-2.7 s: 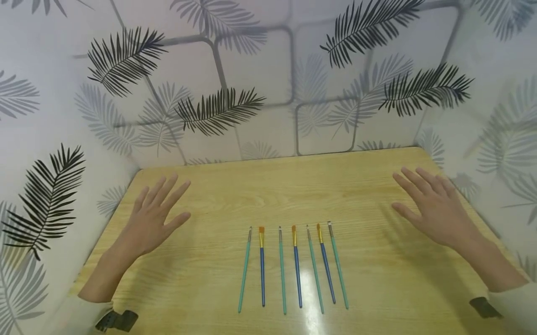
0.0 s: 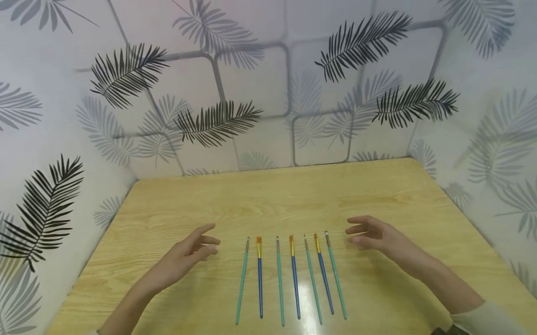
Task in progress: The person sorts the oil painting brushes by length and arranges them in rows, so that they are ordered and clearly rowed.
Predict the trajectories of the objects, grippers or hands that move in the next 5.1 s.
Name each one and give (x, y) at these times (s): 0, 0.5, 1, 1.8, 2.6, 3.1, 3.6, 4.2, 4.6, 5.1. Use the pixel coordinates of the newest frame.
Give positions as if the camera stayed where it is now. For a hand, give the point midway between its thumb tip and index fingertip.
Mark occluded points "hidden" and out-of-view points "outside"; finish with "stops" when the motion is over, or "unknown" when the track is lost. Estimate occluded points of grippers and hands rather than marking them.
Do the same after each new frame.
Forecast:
left hand: (221, 228) (234, 239) (239, 245) (256, 252) (261, 258) stops
right hand: (346, 224) (342, 231) (335, 239) (326, 250) (322, 255) (317, 256) (317, 260) (319, 262) (321, 261) (320, 257)

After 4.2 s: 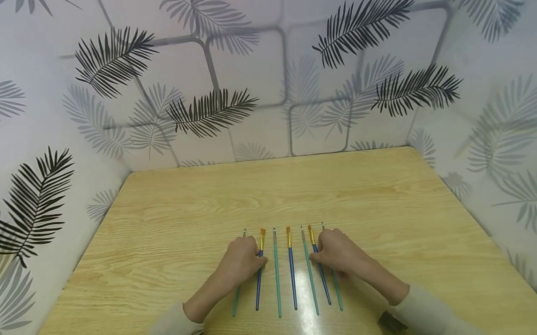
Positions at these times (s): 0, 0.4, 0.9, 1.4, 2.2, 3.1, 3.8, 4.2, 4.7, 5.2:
blue-handled paintbrush: (260, 268) (260, 269) (259, 266) (258, 260) (256, 247) (255, 228) (256, 220) (255, 213) (257, 206) (259, 198)
blue-handled paintbrush: (320, 263) (320, 264) (319, 260) (319, 254) (318, 241) (308, 226) (301, 220) (295, 213) (291, 205) (289, 199)
left hand: (263, 256) (260, 256) (260, 253) (260, 242) (259, 231) (257, 215) (258, 209) (257, 203) (260, 197) (261, 190)
right hand: (316, 254) (318, 253) (317, 249) (315, 243) (315, 232) (305, 221) (300, 215) (295, 211) (291, 203) (288, 197)

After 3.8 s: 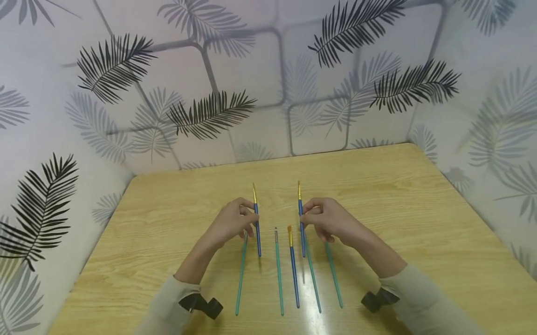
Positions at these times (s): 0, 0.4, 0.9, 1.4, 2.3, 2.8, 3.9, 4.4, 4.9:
blue-handled paintbrush: (257, 220) (256, 213) (258, 206) (259, 198) (257, 196) (259, 197) (262, 202) stops
blue-handled paintbrush: (301, 219) (296, 212) (291, 204) (289, 198) (281, 195) (280, 195) (276, 200) stops
left hand: (259, 209) (258, 203) (261, 197) (261, 190) (260, 192) (262, 193) (264, 203) stops
right hand: (300, 214) (295, 210) (291, 202) (288, 197) (281, 190) (280, 192) (280, 201) (279, 197) (279, 196)

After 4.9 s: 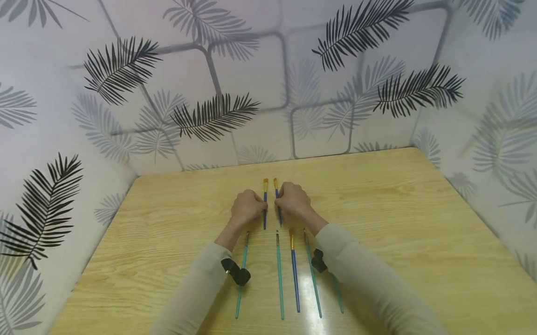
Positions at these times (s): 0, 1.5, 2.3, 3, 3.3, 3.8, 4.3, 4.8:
left hand: (265, 208) (268, 206) (264, 202) (263, 201) (266, 203) (267, 211) (270, 219) (275, 231)
right hand: (281, 198) (282, 202) (282, 198) (283, 199) (283, 201) (284, 207) (290, 211) (292, 216)

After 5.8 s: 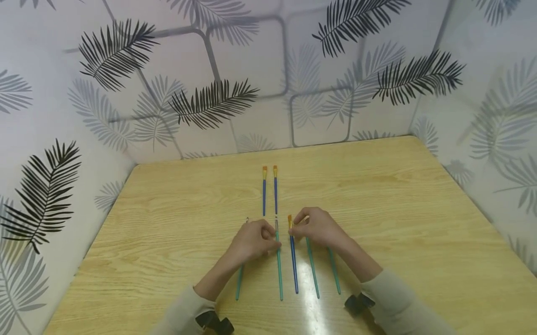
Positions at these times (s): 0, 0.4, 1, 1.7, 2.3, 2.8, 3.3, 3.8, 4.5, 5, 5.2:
blue-handled paintbrush: (293, 254) (293, 254) (293, 254) (292, 254) (291, 253) (292, 253) (293, 252) (291, 247) (294, 221) (294, 213) (295, 213)
thin teal-handled paintbrush: (279, 258) (279, 257) (277, 257) (276, 256) (259, 249) (243, 249) (234, 251) (230, 250) (232, 255) stops
left hand: (278, 234) (280, 236) (278, 236) (272, 238) (259, 224) (244, 227) (237, 228) (234, 228) (238, 232) stops
right hand: (292, 224) (292, 226) (290, 225) (290, 225) (288, 231) (290, 239) (294, 238) (294, 230) (292, 208) (293, 200) (294, 200)

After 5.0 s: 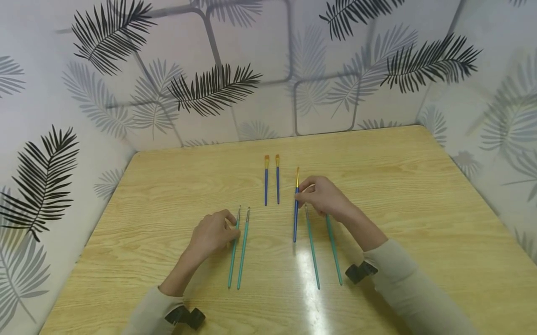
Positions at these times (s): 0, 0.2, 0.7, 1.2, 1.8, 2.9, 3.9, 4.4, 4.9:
blue-handled paintbrush: (296, 205) (297, 205) (296, 200) (293, 191) (292, 185) (290, 179) stops
left hand: (240, 224) (240, 224) (241, 224) (241, 223) (253, 216) (291, 226) (298, 237) stops
right hand: (296, 192) (296, 191) (296, 188) (293, 180) (292, 175) (289, 172) stops

